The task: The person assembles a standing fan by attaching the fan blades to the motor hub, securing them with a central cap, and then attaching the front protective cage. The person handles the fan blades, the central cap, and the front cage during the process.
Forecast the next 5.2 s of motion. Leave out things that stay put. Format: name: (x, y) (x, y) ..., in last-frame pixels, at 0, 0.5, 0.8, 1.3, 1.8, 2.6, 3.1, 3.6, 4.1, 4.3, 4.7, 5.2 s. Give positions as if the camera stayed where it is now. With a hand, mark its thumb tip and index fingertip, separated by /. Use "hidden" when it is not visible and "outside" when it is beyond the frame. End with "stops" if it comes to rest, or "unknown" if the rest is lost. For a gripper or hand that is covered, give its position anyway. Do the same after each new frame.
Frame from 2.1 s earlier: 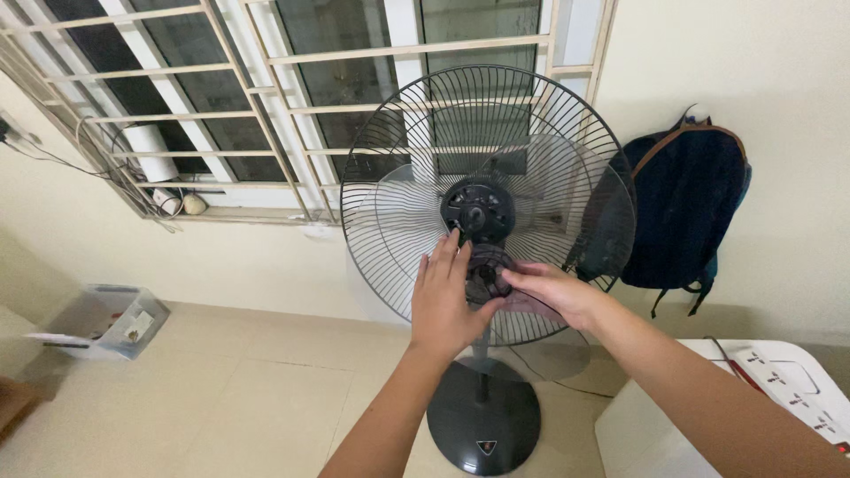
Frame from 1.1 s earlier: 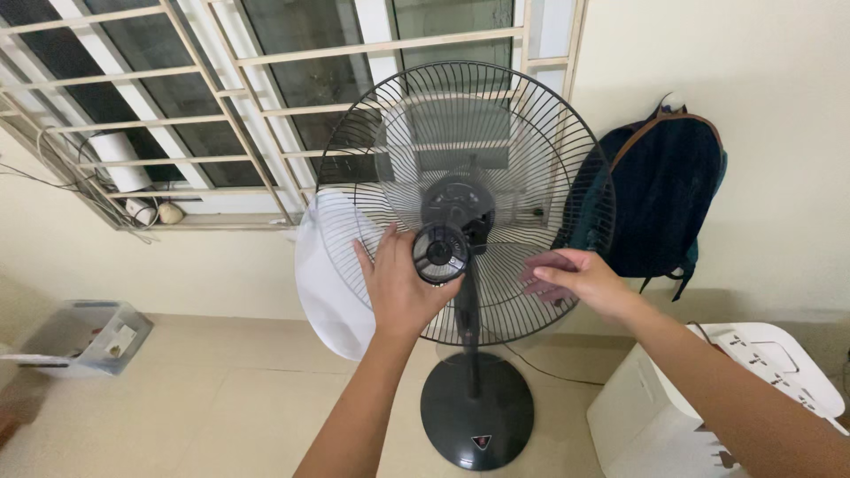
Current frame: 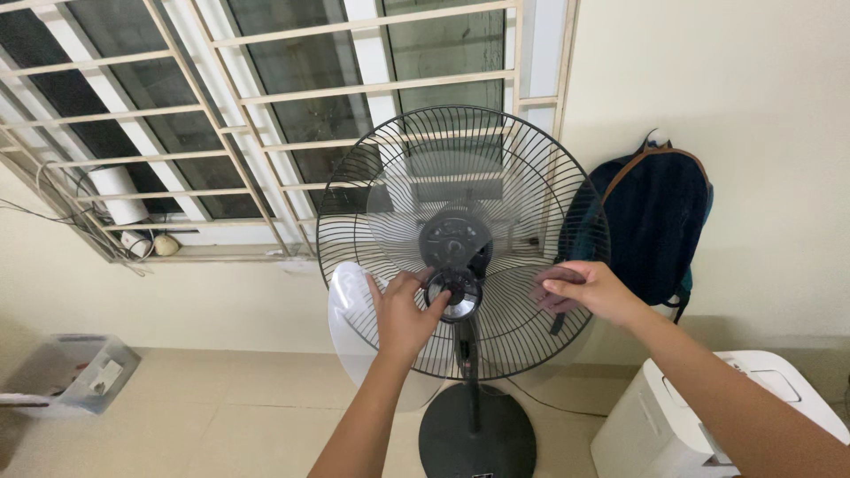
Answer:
translucent three-blade fan propeller: (453, 293) (458, 281) (457, 276) (461, 276) (457, 286) (450, 279) (451, 278) (453, 278) (457, 283) stops
left hand: (447, 295)/(432, 272) (452, 281)/(439, 262) (452, 274)/(439, 258) (458, 278)/(444, 262) (453, 289)/(436, 270) (447, 284)/(428, 265) (451, 282)/(429, 264) (453, 282)/(431, 263) stops
right hand: (548, 283)/(536, 279) (556, 268)/(545, 266) (552, 262)/(541, 260) (553, 266)/(544, 260) (548, 273)/(540, 267) (545, 268)/(535, 261) (541, 267)/(535, 260) (547, 271)/(545, 262) (569, 237)/(572, 227) (571, 220)/(579, 190) (578, 197)/(574, 197) (579, 197)/(571, 199)

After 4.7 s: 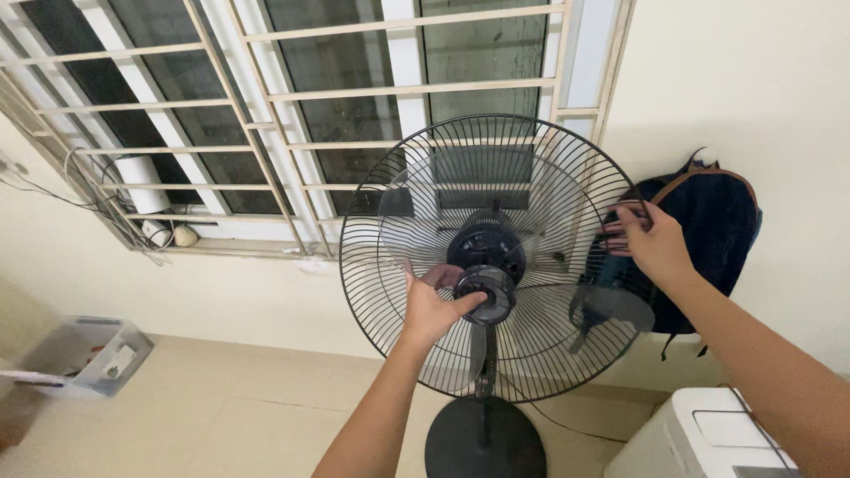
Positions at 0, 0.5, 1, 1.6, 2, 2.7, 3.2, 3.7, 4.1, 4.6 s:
translucent three-blade fan propeller: (485, 295) (487, 291) (484, 299) (484, 300) (472, 316) (488, 357) (487, 352) (489, 343) (489, 342) (489, 354)
left hand: (484, 297)/(461, 276) (487, 293)/(463, 271) (484, 303)/(466, 274) (480, 302)/(465, 278) (467, 322)/(462, 293) (487, 362)/(475, 336) (489, 354)/(473, 325) (485, 352)/(475, 323) (484, 348)/(475, 320) (480, 362)/(473, 331)

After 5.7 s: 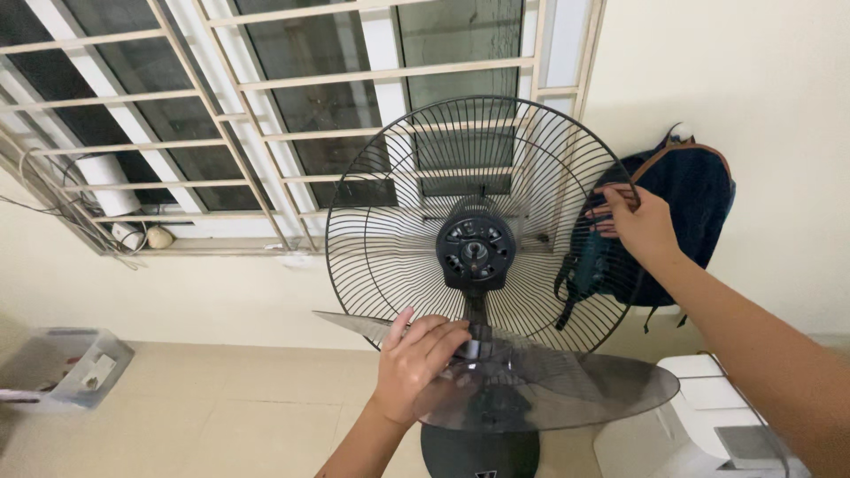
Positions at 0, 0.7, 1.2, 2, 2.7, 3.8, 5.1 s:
translucent three-blade fan propeller: (478, 358) (483, 303) (479, 294) (473, 284) (473, 278) (473, 270) (473, 270)
left hand: (469, 371)/(463, 336) (478, 313)/(468, 279) (479, 296)/(460, 276) (472, 286)/(452, 270) (472, 281)/(448, 268) (470, 277)/(451, 256) (470, 274)/(457, 251)

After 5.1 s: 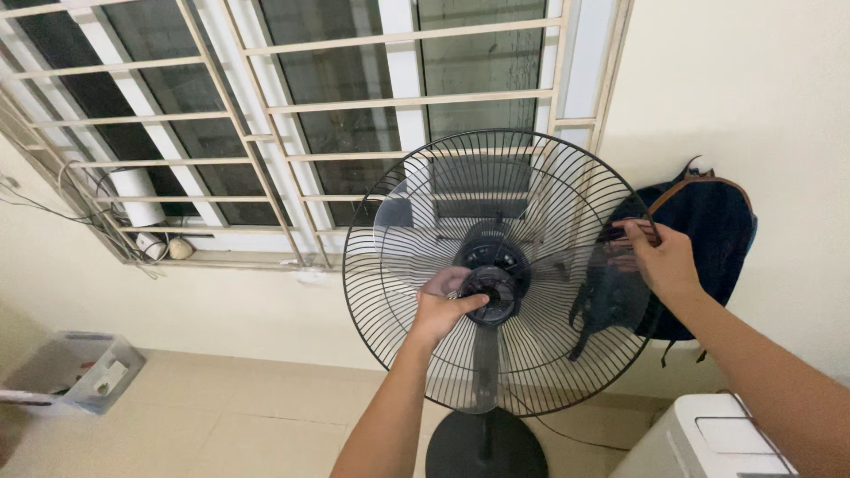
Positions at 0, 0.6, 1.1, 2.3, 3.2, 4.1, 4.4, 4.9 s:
right hand: (628, 226)/(616, 231) (629, 224)/(616, 228) (628, 226)/(614, 232) (617, 225)/(611, 221) (510, 268)/(503, 265) (505, 274)/(481, 289) (517, 278)/(495, 280) (508, 287)/(494, 285)

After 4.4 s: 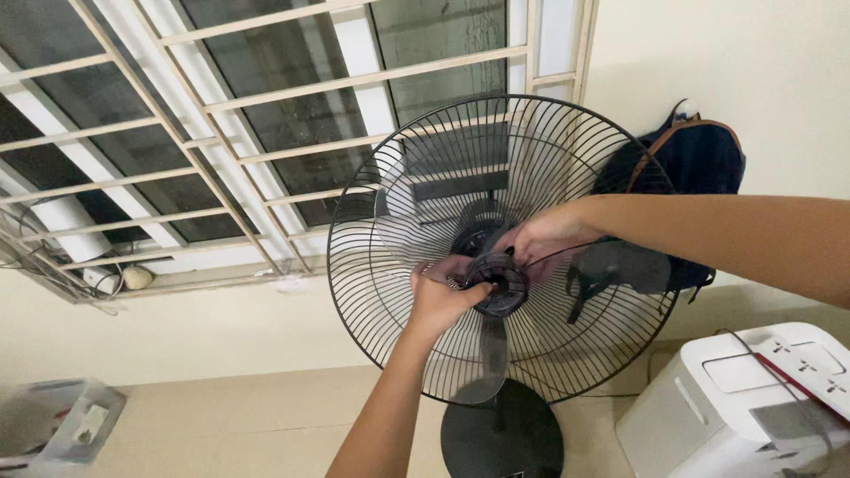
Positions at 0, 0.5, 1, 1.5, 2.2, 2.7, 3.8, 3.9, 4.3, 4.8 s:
left hand: (488, 290)/(473, 269) (484, 295)/(469, 272) (481, 296)/(461, 278) (479, 293)/(459, 280) (480, 295)/(460, 279) (479, 299)/(458, 278) (483, 292)/(467, 269) stops
right hand: (521, 256)/(496, 261) (515, 267)/(497, 267) (567, 174)/(549, 165) (547, 188)/(530, 184) (515, 214)/(499, 254) (497, 231)/(487, 275) (501, 277)/(488, 299) (501, 276)/(491, 299) (501, 265)/(506, 285) (535, 271)/(508, 258)

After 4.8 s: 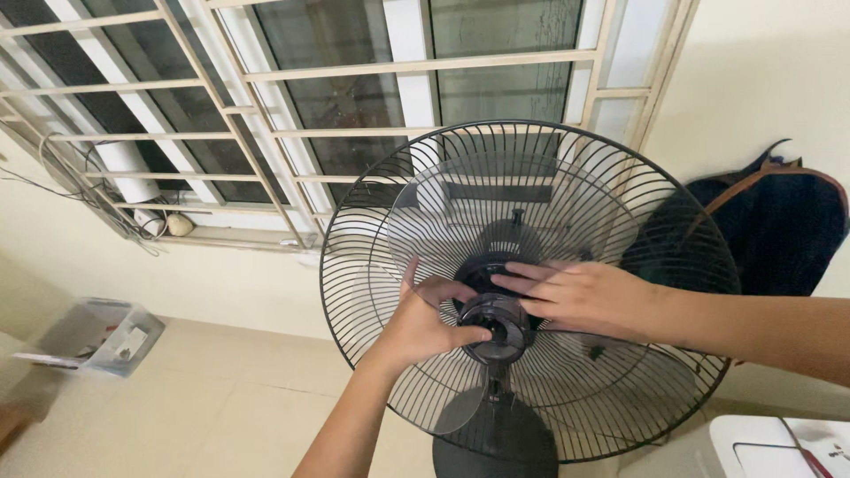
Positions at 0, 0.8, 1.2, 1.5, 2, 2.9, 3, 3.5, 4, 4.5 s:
left hand: (483, 342)/(471, 305) (488, 341)/(470, 305) (491, 342)/(471, 303) (491, 340)/(472, 304) (489, 341)/(471, 307) (462, 340)/(419, 309) (481, 345)/(469, 333) (490, 331)/(475, 342) (483, 339)/(474, 342) (487, 331)/(476, 341)
right hand: (551, 324)/(522, 302) (515, 332)/(469, 291) (517, 326)/(475, 293) (525, 324)/(483, 298) (553, 308)/(508, 283) (627, 325)/(636, 303) (622, 329)/(635, 316) (621, 333)/(630, 319) (612, 377)/(630, 376) (589, 416)/(588, 402)

